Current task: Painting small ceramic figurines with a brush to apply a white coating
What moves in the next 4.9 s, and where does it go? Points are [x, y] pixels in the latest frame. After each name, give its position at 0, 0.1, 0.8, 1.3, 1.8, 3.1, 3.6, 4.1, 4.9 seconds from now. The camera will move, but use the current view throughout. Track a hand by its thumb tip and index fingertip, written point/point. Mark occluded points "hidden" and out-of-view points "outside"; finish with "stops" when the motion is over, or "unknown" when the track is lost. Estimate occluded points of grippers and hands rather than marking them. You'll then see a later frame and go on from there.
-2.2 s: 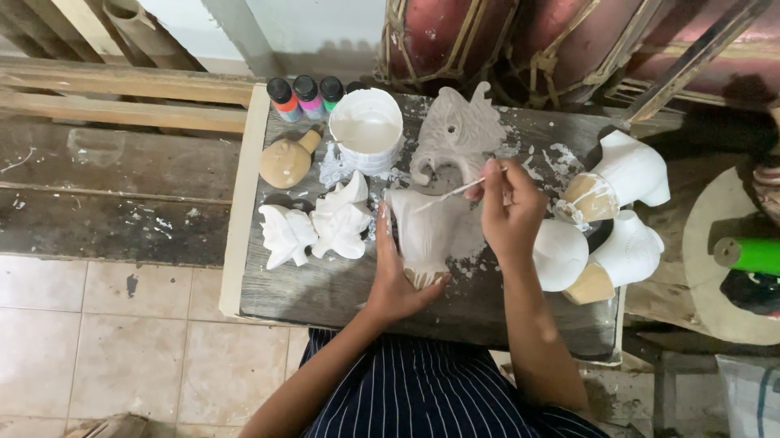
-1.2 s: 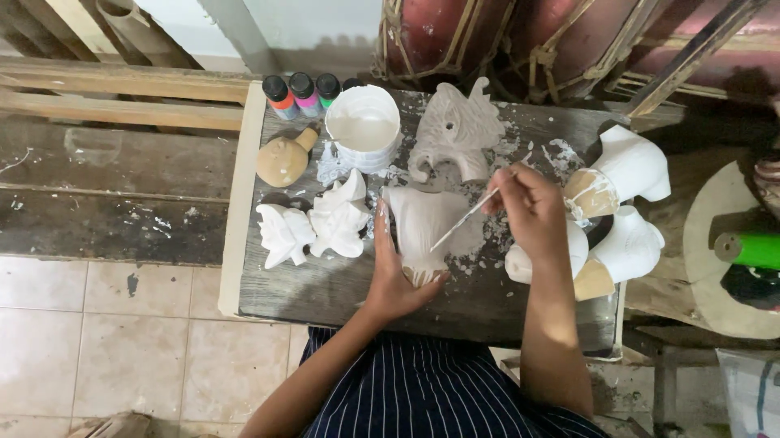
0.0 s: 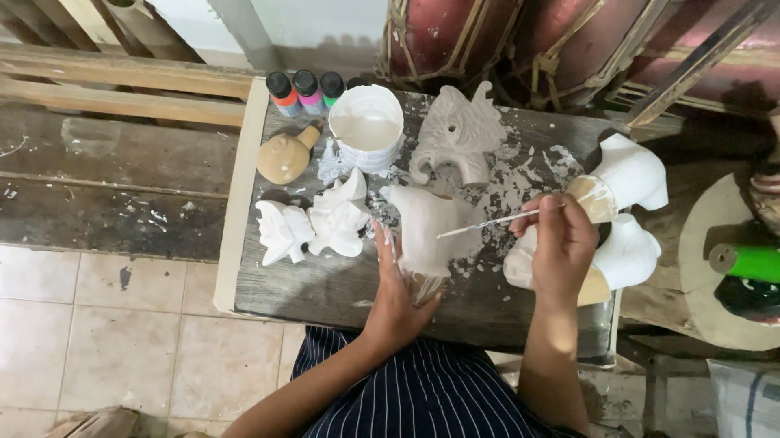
thin paintbrush: [497, 221] [486, 225] [446, 197] [428, 117] [371, 119] [454, 183] [468, 173] [468, 180] [455, 192]
left hand: [448, 298]/[383, 230] [447, 297]/[387, 232] [449, 298]/[396, 237] [447, 299]/[394, 235] [442, 302]/[392, 238] [442, 300]/[397, 238] stops
right hand: [551, 198]/[530, 212] [522, 199]/[505, 214] [461, 170]/[452, 187] [458, 94]/[441, 113] [368, 113]/[378, 125] [485, 155]/[474, 173] [507, 150]/[489, 165] [506, 158]/[488, 174] [487, 170]/[472, 190]

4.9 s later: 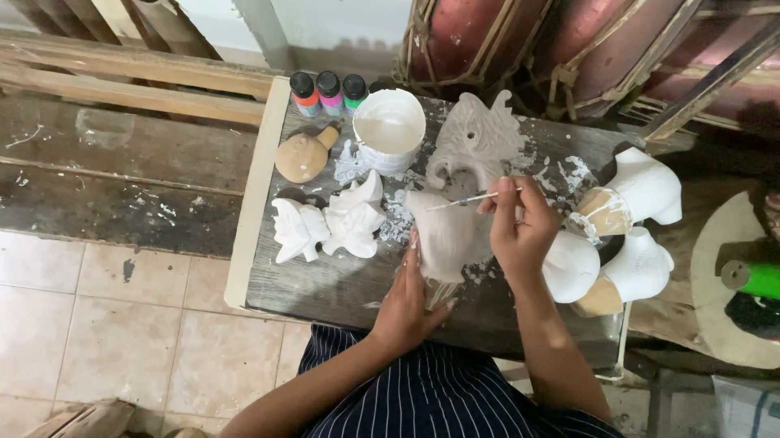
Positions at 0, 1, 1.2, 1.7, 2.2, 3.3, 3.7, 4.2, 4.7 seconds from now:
thin paintbrush: [474, 198] [465, 199] [463, 196] [459, 203] [472, 205] [473, 229] [475, 232] [466, 209] [448, 215]
right hand: [508, 177]/[491, 196] [493, 181]/[478, 197] [494, 180]/[476, 197] [490, 188]/[474, 205] [505, 195]/[486, 206] [495, 209]/[483, 228] [498, 213]/[483, 228] [481, 200]/[468, 210] [454, 202]/[449, 213]

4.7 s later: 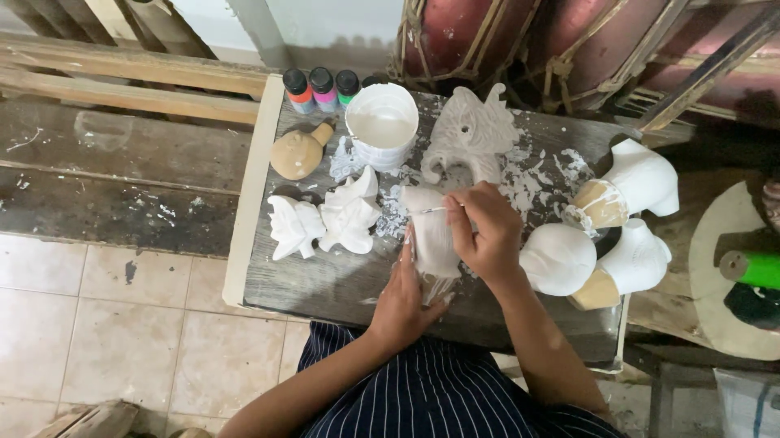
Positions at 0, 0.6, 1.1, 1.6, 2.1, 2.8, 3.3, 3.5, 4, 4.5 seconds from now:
thin paintbrush: [441, 208] [436, 202] [437, 205] [528, 211] [596, 239] [580, 228] [571, 232] [564, 240] [557, 238] [529, 147]
white-coated torso figurine with neck hole: [436, 235] [436, 235] [436, 236] [434, 234] [446, 245] [468, 241] [465, 237] [458, 241] [447, 258] [454, 258]
left hand: [452, 298]/[407, 236] [451, 298]/[407, 236] [452, 299]/[408, 234] [453, 297]/[392, 225] [446, 303]/[399, 234] [460, 296]/[416, 221] [458, 275]/[412, 215] [450, 271]/[421, 225] [464, 274]/[409, 228] [453, 288]/[390, 227]
right hand: [447, 196]/[442, 206] [446, 199]/[438, 210] [447, 202]/[442, 209] [589, 212]/[557, 219] [661, 247]/[637, 251] [640, 234]/[616, 234] [628, 236]/[604, 235] [627, 237]/[603, 239] [635, 233]/[604, 235] [600, 144]/[577, 143]

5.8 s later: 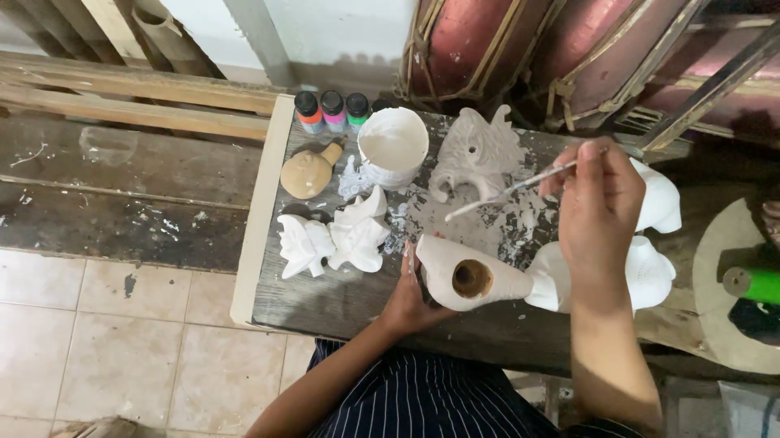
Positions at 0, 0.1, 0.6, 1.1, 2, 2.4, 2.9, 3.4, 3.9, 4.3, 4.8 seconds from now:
thin paintbrush: [524, 184] [528, 207] [531, 243] [532, 257] [525, 261] [528, 249] [532, 251] [527, 242] [516, 255] [521, 244] [508, 251]
left hand: [462, 310]/[425, 239] [462, 310]/[429, 241] [458, 305]/[420, 241] [458, 303]/[431, 239] [460, 297]/[432, 241] [460, 301]/[433, 242] [462, 301]/[412, 229] [460, 296]/[410, 228] [459, 300]/[419, 229] [459, 298]/[414, 232] [457, 293]/[411, 227]
right hand: [589, 148]/[571, 164] [592, 172]/[570, 189] [594, 218]/[566, 233] [587, 235]/[559, 253] [580, 239]/[551, 250] [580, 230]/[552, 240] [592, 236]/[559, 248] [588, 232]/[557, 238] [570, 240]/[542, 252] [580, 235]/[551, 242] [561, 234]/[534, 248]

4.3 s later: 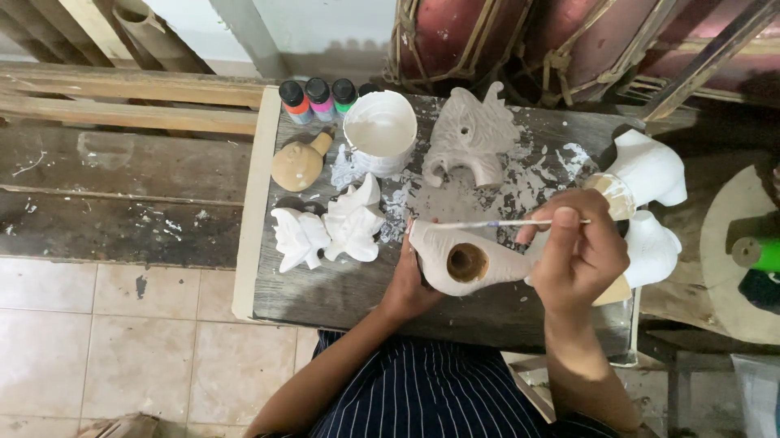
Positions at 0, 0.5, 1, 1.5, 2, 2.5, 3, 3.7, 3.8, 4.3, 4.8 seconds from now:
thin paintbrush: [509, 223] [497, 231] [510, 220] [498, 211] [485, 222] [485, 221] [513, 223] [545, 223] [553, 225] [541, 224] [509, 244]
left hand: [456, 281]/[408, 218] [454, 277]/[404, 213] [457, 280]/[405, 216] [457, 279]/[407, 219] [461, 276]/[410, 214] [459, 281]/[407, 213] [457, 281]/[403, 217] [458, 285]/[412, 221] [458, 284]/[418, 223] [458, 283]/[428, 225] [465, 279]/[416, 219]
right hand: [569, 210]/[540, 219] [549, 210]/[523, 226] [567, 204]/[536, 216] [552, 198]/[525, 206] [530, 202]/[505, 219] [531, 198]/[507, 215] [573, 194]/[542, 214] [613, 207]/[577, 225] [628, 208]/[591, 229] [612, 209]/[573, 224] [556, 222]/[529, 240]

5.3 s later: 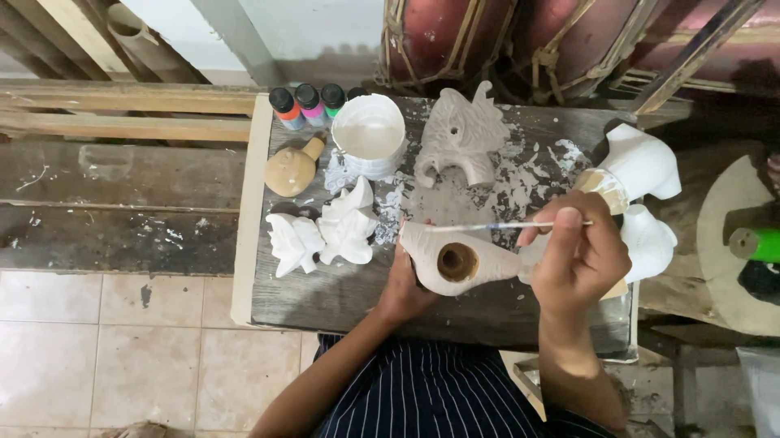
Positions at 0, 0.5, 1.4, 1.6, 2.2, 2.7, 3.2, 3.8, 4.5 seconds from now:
thin paintbrush: [511, 225] [498, 222] [494, 209] [516, 225] [536, 228] [530, 227] [511, 221] [388, 118] [579, 186]
left hand: [459, 281]/[409, 215] [457, 281]/[406, 220] [452, 280]/[401, 220] [453, 283]/[417, 228] [455, 285]/[429, 234] [453, 281]/[429, 234] [454, 281]/[431, 234] [451, 277]/[398, 221] [452, 292]/[385, 237]
right hand: [570, 212]/[539, 226] [552, 206]/[527, 219] [547, 198]/[524, 204] [581, 200]/[548, 220] [603, 210]/[570, 226] [594, 206]/[565, 225] [568, 198]/[541, 213] [385, 109]/[395, 122] [671, 176]/[634, 179]

